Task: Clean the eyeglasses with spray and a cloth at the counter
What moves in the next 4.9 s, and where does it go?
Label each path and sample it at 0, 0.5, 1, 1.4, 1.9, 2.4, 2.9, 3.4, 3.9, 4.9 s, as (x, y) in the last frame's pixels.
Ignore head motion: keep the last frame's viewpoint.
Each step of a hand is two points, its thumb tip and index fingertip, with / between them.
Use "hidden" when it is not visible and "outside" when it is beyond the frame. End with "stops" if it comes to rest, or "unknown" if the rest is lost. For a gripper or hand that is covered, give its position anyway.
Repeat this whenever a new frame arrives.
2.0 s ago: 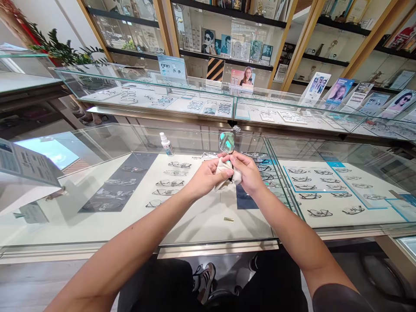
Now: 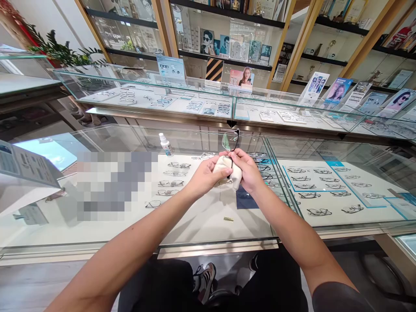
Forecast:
black half-rim eyeglasses: (230, 149) (231, 149) (230, 150) (236, 148) (241, 147) (258, 144) (234, 147) (228, 152) (224, 154) (215, 154)
cream cleaning cloth: (228, 171) (229, 171) (225, 175) (227, 168) (215, 153) (236, 161) (212, 149) (217, 155) stops
left hand: (234, 171)/(231, 159) (227, 161)/(231, 165) (230, 164)/(229, 157) (222, 154)/(228, 162) (203, 139)/(214, 142) (239, 176)/(246, 163) (204, 140)/(214, 145) (215, 153)/(223, 153) (215, 155)/(220, 154) (215, 153)/(211, 158)
right hand: (231, 153)/(231, 158) (232, 154)/(234, 158) (228, 156)/(229, 161) (235, 150)/(238, 155) (243, 146)/(242, 150) (246, 147)/(245, 151) (233, 154)/(231, 159) (229, 158)/(228, 163) (226, 160)/(225, 165) (216, 170)/(215, 171)

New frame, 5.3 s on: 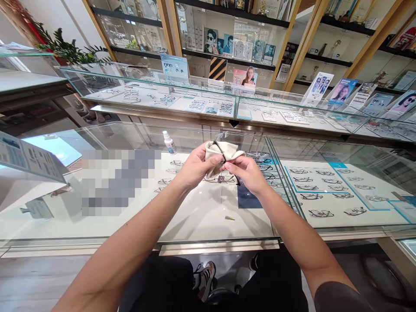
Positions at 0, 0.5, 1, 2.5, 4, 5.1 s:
black half-rim eyeglasses: (220, 155) (222, 156) (244, 146) (249, 78) (244, 85) (246, 89)
cream cleaning cloth: (221, 158) (218, 160) (179, 144) hidden hidden hidden
left hand: (224, 155)/(220, 152) (223, 156)/(218, 155) (192, 141)/(185, 144) (241, 95)/(202, 49) (236, 97)/(207, 57) (237, 98)/(213, 66)
right hand: (223, 165)/(221, 169) (225, 164)/(223, 167) (248, 149)/(245, 153) (274, 114)/(290, 78) (265, 107)/(280, 88) (263, 109)/(277, 93)

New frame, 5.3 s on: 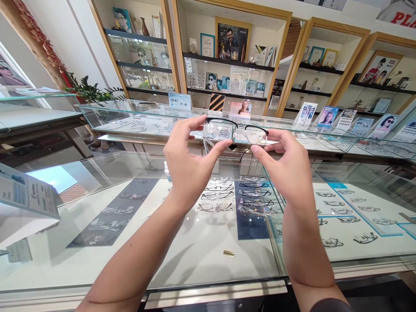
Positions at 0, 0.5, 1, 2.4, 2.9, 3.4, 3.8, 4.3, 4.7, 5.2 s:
black half-rim eyeglasses: (237, 132) (236, 132) (237, 131) (236, 129) (237, 131) (237, 132) (233, 128) (229, 129) (229, 143) (216, 168)
left hand: (230, 140)/(210, 119) (230, 140)/(210, 118) (229, 139)/(210, 117) (224, 137)/(212, 120) (229, 140)/(209, 121) (230, 141)/(208, 119) (222, 137)/(206, 117) (223, 141)/(192, 112) (223, 153)/(198, 128) (211, 180)/(194, 164)
right hand: (252, 146)/(264, 133) (251, 147)/(262, 133) (257, 145)/(265, 129) (265, 145)/(266, 124) (261, 141)/(263, 128) (260, 140)/(264, 126) (261, 142)/(263, 121) (270, 134)/(263, 126) (262, 145)/(260, 141) (238, 184)/(235, 177)

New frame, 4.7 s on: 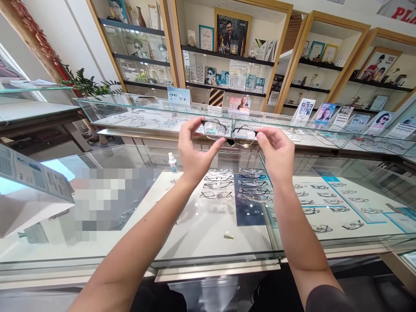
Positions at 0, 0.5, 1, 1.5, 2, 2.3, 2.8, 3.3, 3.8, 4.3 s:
black half-rim eyeglasses: (229, 133) (217, 157) (216, 168) (217, 171) (217, 172) (217, 174) (220, 174) (218, 169) (220, 168) (230, 160)
left hand: (224, 143)/(202, 119) (213, 169)/(197, 154) (212, 172)/(198, 155) (218, 178)/(215, 162) (218, 182)/(212, 160) (219, 182)/(212, 160) (218, 179)/(210, 159) (221, 177)/(220, 180) (214, 173)/(213, 175) (217, 161)/(217, 162)
right hand: (258, 135)/(256, 133) (237, 171)/(234, 166) (237, 172)/(234, 168) (226, 178)/(226, 181) (226, 178)/(226, 181) (224, 178)/(226, 182) (225, 177)/(226, 179) (223, 180)/(219, 177) (232, 172)/(239, 182) (248, 157)/(258, 174)

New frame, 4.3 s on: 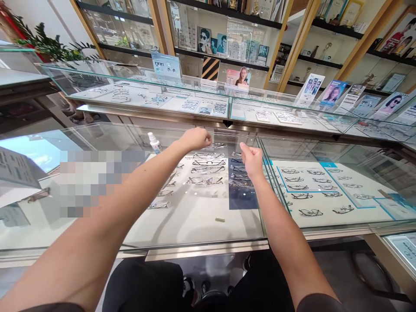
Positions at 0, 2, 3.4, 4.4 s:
black half-rim eyeglasses: (221, 144) (247, 167) (244, 156) (223, 301)
shallow white drawer: (208, 250) hidden outside outside
right hand: (240, 141)/(251, 160) (268, 175)/(268, 180) (250, 158)/(249, 156) (246, 290)/(240, 281)

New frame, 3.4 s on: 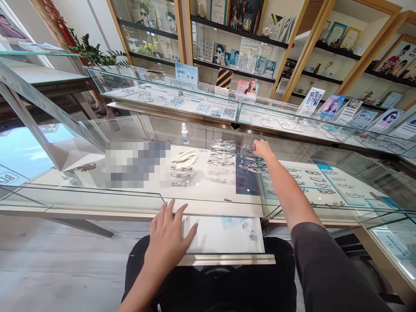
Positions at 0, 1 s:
black half-rim eyeglasses: (251, 148) (238, 216)
right hand: (256, 151)/(254, 149) (252, 219)/(248, 212)

